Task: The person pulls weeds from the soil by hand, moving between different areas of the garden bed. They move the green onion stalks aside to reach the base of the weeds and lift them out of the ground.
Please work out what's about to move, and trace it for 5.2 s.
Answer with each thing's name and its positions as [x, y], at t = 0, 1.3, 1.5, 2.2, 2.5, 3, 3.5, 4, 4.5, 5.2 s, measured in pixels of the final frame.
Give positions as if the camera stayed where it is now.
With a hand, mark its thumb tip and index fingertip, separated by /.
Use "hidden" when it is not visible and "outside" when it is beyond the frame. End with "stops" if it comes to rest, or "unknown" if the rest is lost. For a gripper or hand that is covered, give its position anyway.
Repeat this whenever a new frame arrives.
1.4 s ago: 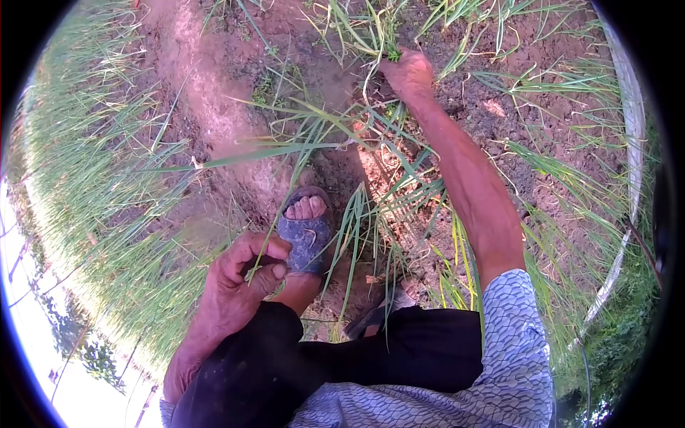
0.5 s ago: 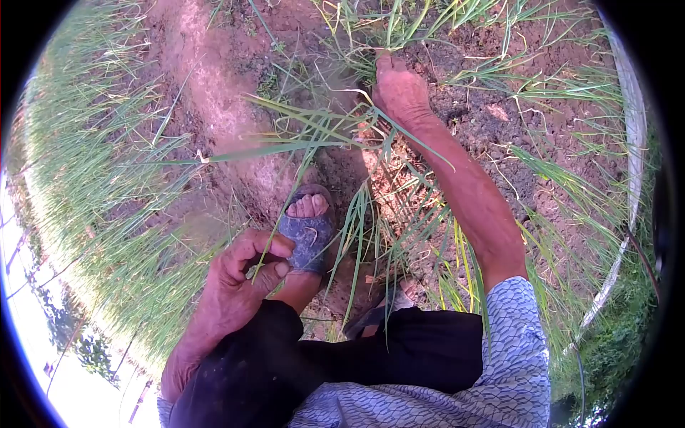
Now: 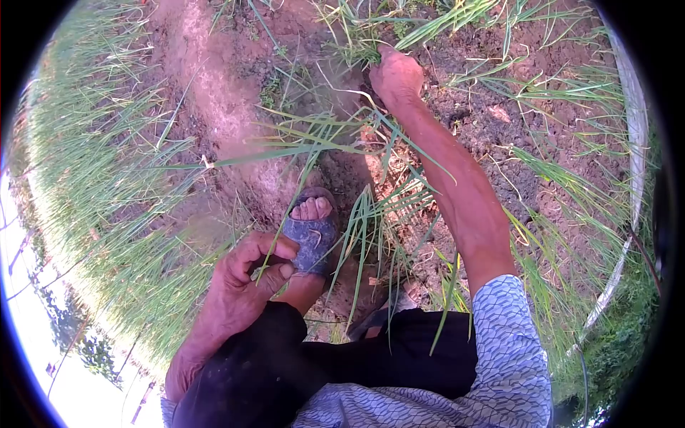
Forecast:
small green weed tuft: [401, 117] [401, 117] [401, 117] [401, 117] [401, 117] [401, 117] [401, 117] [401, 117] [395, 114] [463, 113]
left hand: [290, 273]/[290, 257] [332, 292]/[335, 276] [317, 286]/[319, 271] [327, 287]/[328, 272] [321, 286]/[323, 271] stops
right hand: [378, 67]/[380, 57] [438, 106]/[435, 100] [428, 105]/[427, 99] [436, 110]/[429, 97] [436, 111]/[436, 105] [436, 126]/[432, 119] [409, 119]/[412, 105] [415, 115]/[415, 102] [416, 126]/[404, 110] [469, 118]/[465, 107]

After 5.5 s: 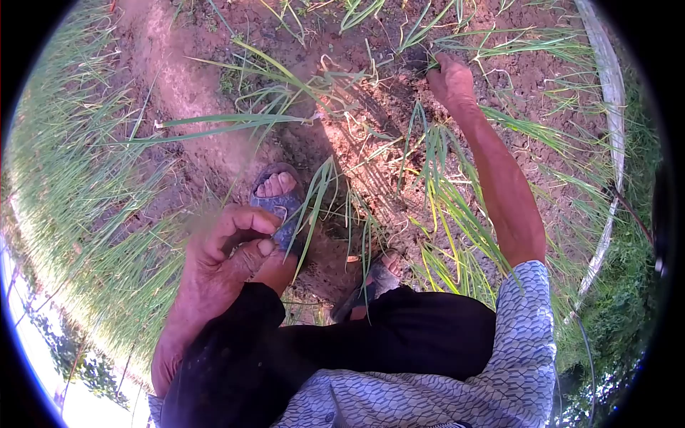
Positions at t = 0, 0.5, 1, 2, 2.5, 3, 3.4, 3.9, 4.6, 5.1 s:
small green weed tuft: [431, 62] [419, 52] [399, 71] [374, 34] hidden hidden hidden hidden hidden hidden
left hand: [273, 250]/[270, 232] [269, 248]/[265, 230] [263, 245]/[261, 229] [251, 245]/[249, 228] [239, 239]/[237, 221] [237, 237]/[235, 219] [237, 234]/[236, 218] [241, 232]/[240, 215] [237, 229]/[236, 216] [237, 228]/[235, 213]
right hand: [432, 72]/[428, 59] [423, 55]/[414, 46] [404, 68]/[390, 57] [379, 35]/[380, 31] [389, 18]/[388, 14] [352, 18]/[352, 9] [339, 19]/[340, 8] [340, 20]/[342, 17] [324, 9]/outside [332, 2]/outside

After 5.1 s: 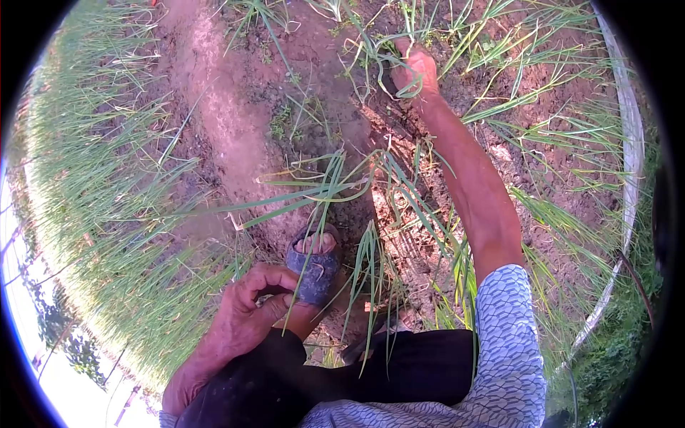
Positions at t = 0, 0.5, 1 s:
right hand: [396, 59]/[394, 44] [393, 68]/[396, 60] [430, 60]/[430, 55]

